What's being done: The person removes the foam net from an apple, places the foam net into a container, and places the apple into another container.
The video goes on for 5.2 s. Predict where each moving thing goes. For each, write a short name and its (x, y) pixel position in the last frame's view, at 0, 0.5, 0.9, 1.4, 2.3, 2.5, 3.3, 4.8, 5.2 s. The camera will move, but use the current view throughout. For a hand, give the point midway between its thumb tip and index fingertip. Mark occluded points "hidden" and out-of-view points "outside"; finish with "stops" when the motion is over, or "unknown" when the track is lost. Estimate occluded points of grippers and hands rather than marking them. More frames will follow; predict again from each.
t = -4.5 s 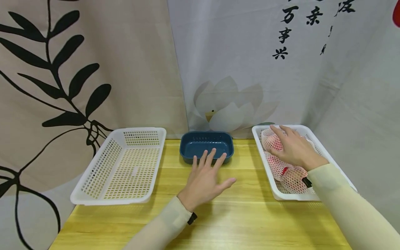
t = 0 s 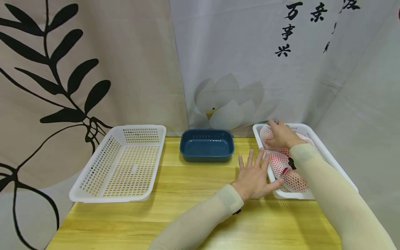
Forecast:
red apple: (271, 140) (272, 139) (270, 139) (271, 137) (265, 136) (259, 140) (242, 155) (221, 176) (214, 182)
white foam net: (269, 138) (270, 137) (269, 137) (269, 136) (263, 135) (258, 139) (240, 155) (219, 176) (213, 181)
right hand: (263, 133) (264, 134) (263, 134) (263, 134) (255, 134) (252, 136) (233, 153) (213, 173) (208, 177)

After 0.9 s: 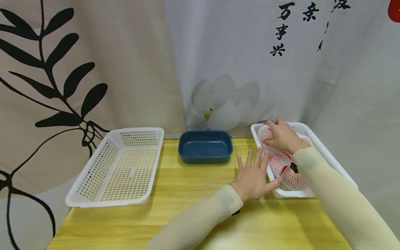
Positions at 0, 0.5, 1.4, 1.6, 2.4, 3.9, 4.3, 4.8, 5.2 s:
red apple: (268, 138) (269, 135) (263, 134) (257, 138) (240, 154) (220, 176) (214, 181) (214, 183) (218, 181)
white foam net: (266, 135) (267, 134) (261, 133) (256, 137) (239, 154) (219, 176) (213, 181) (214, 180) (218, 178)
left hand: (271, 163) (271, 163) (257, 166) (247, 167) (215, 168) (197, 177) (197, 178) (200, 182) (203, 182)
right hand: (260, 133) (261, 133) (253, 133) (250, 135) (232, 152) (212, 173) (207, 178) (210, 172) (217, 165)

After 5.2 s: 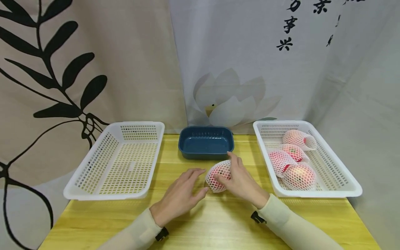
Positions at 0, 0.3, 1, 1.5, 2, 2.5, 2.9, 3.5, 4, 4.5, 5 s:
red apple: (218, 178) (218, 178) (219, 179) (221, 177) (221, 175) (220, 175) (218, 175) (214, 175) (210, 177) (207, 176) (202, 174)
white foam net: (219, 176) (218, 177) (218, 179) (219, 177) (219, 174) (218, 174) (218, 174) (218, 173) (218, 173) (215, 171) (210, 170)
left hand: (202, 179) (203, 179) (202, 179) (203, 179) (203, 176) (205, 174) (206, 174) (210, 174) (212, 177) (209, 174) (203, 171)
right hand: (218, 162) (211, 168) (212, 178) (213, 178) (211, 174) (210, 174) (209, 174) (210, 175) (208, 174) stops

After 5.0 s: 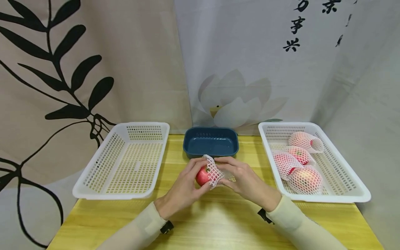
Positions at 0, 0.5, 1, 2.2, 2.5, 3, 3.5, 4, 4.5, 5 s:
red apple: (206, 176) (205, 175) (202, 175) (203, 181) (203, 179) (203, 176) (203, 176) (203, 177) (199, 174) (191, 166)
white foam net: (214, 172) (221, 174) (228, 171) (227, 140) (224, 136) (218, 132) (217, 141) (215, 146) (216, 147) (219, 146)
left hand: (207, 172) (209, 172) (205, 173) (207, 179) (207, 178) (208, 178) (208, 178) (207, 178) (204, 175) (196, 164)
right hand: (212, 174) (219, 172) (227, 164) (226, 132) (223, 128) (218, 127) (215, 140) (212, 151) (214, 144) (216, 142)

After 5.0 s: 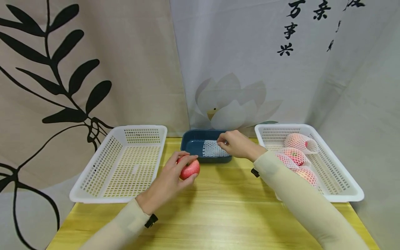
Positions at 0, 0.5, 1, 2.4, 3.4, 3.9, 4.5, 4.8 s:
red apple: (189, 168) (175, 157) (160, 149) (138, 135) (134, 142) (131, 145) stops
left hand: (194, 166) (179, 155) (163, 145) (139, 132) (134, 139) (130, 141) (134, 133) (144, 133)
right hand: (213, 144) (213, 146) (218, 151) (240, 148) (257, 145) (262, 144) (269, 138) (274, 136)

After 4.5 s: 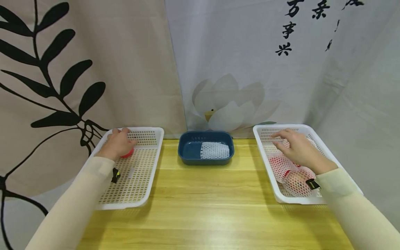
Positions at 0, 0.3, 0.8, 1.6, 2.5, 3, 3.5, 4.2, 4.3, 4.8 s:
left hand: (129, 136) (140, 136) (164, 141) (203, 156) (242, 170) (264, 175) (276, 175) (275, 173) unknown
right hand: (268, 140) (273, 137) (282, 135) (284, 138) (284, 140) stops

